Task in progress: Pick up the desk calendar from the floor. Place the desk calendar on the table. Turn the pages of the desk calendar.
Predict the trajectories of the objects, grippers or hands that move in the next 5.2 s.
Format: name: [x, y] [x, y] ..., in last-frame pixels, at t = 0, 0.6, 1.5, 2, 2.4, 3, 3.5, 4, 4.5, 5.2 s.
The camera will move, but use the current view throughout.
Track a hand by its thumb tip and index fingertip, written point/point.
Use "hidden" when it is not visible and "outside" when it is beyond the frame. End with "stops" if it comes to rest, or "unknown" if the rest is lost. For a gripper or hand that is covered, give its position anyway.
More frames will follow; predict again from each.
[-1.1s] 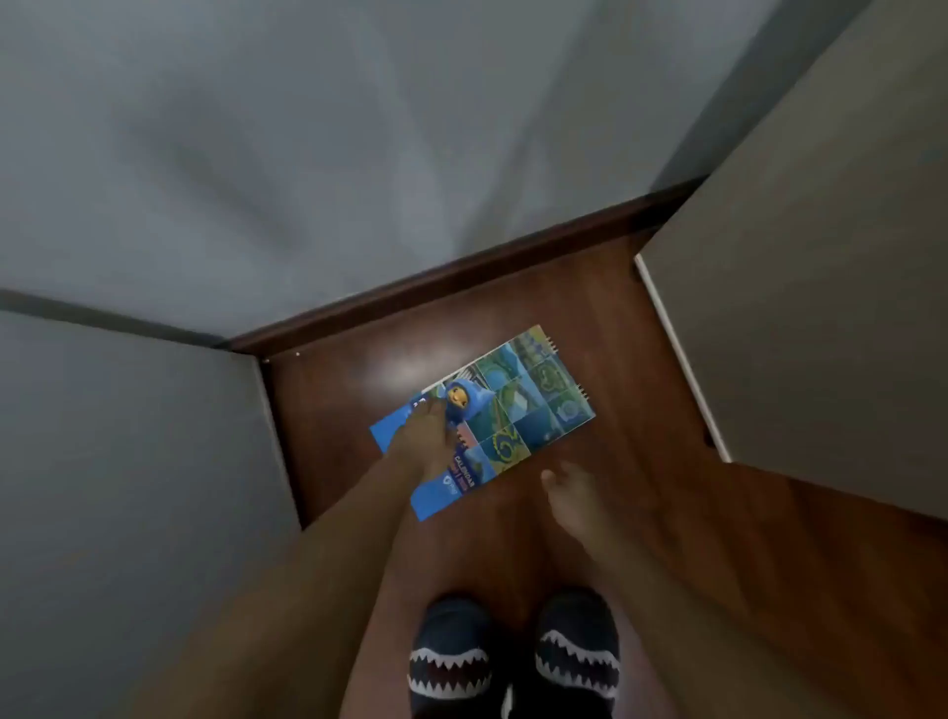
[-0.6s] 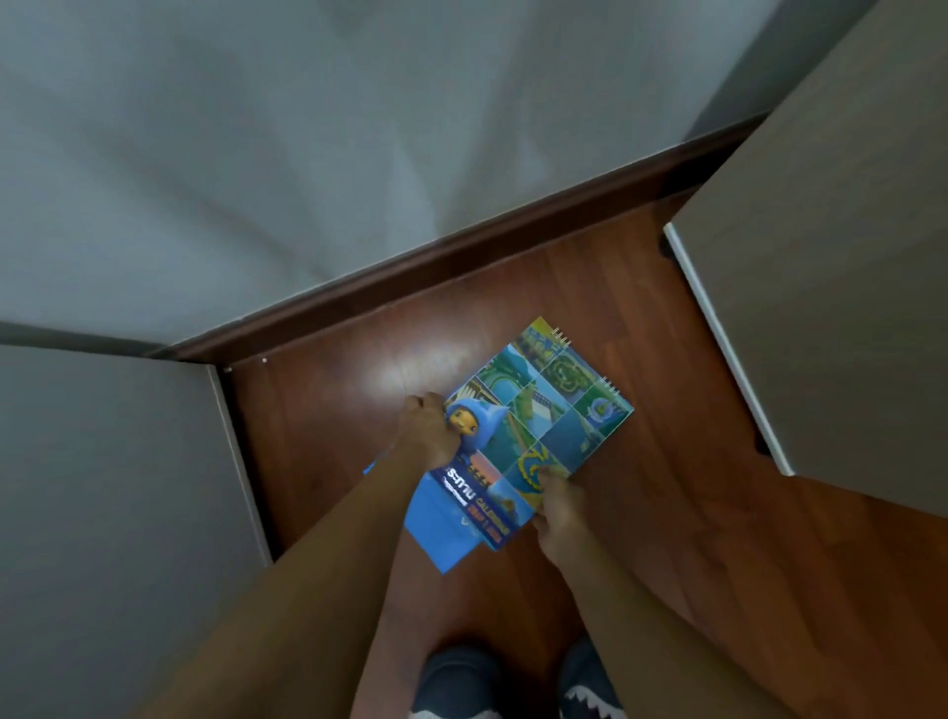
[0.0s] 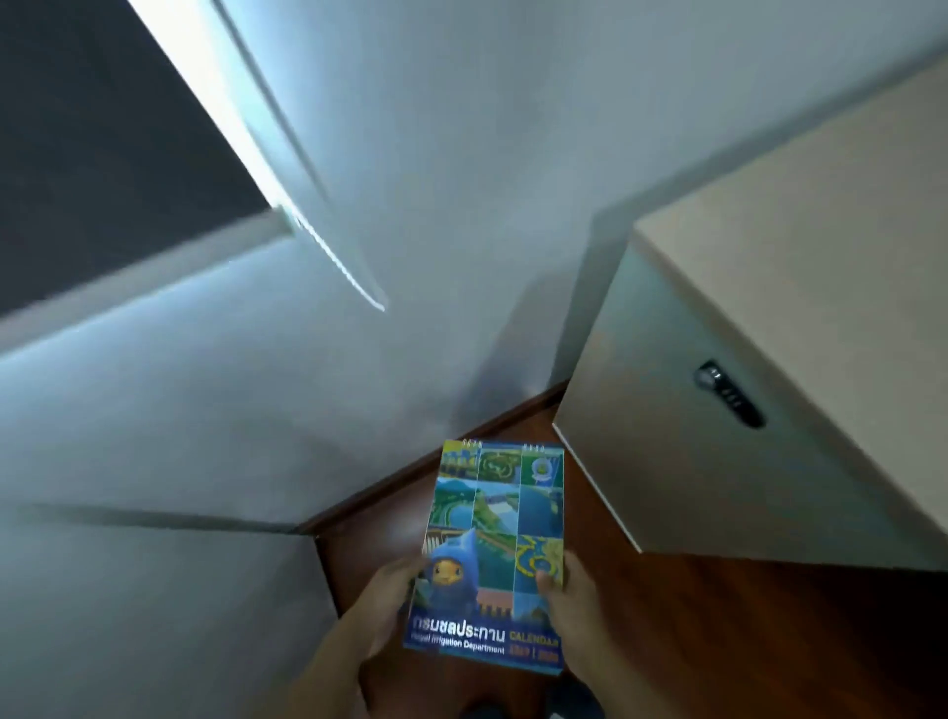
spiral-bound desk calendar: [492, 549] [811, 355] hidden hidden hidden hidden hidden hidden hidden hidden
left hand: [429, 571]/[438, 583] [530, 326]/[547, 289] unknown

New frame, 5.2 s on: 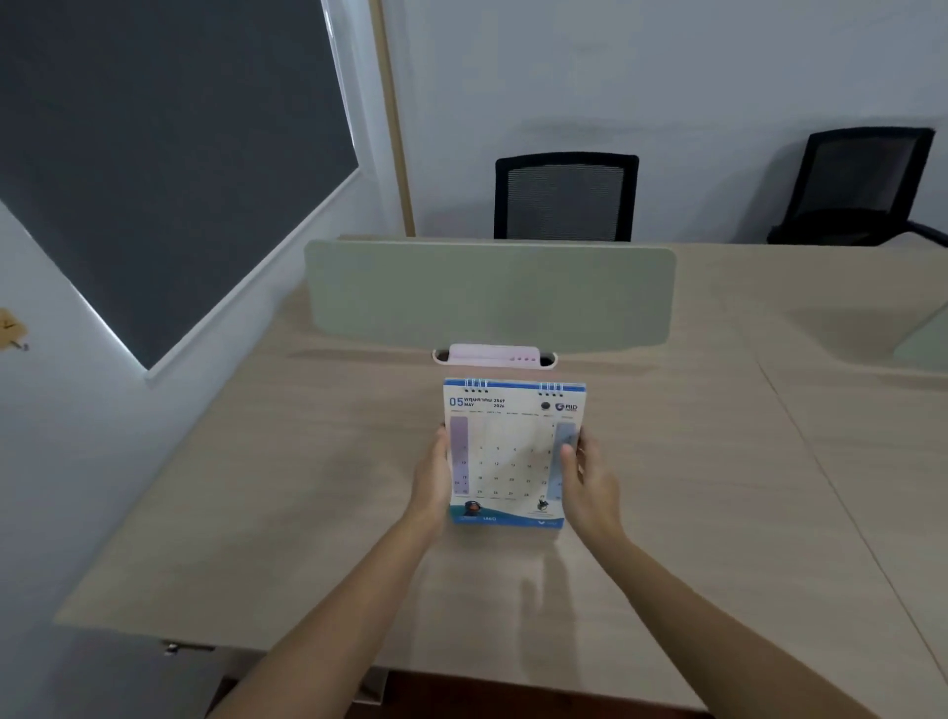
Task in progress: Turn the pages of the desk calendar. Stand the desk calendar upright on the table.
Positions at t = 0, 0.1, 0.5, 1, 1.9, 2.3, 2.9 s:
spiral-bound desk calendar: [511, 452] [511, 453] [506, 452] [510, 448] [540, 441] [634, 358] [635, 327]
left hand: [448, 430]/[482, 435] [448, 429]/[480, 433] [437, 436]/[464, 435] [369, 370]/[430, 376] [486, 409]/[502, 393] [582, 334]/[591, 324] [593, 306]/[596, 304]
right hand: [566, 445]/[562, 432] [567, 450]/[562, 433] [566, 458]/[557, 449] [606, 381]/[608, 355] [605, 439]/[595, 434] [692, 355]/[680, 352] [681, 318]/[668, 318]

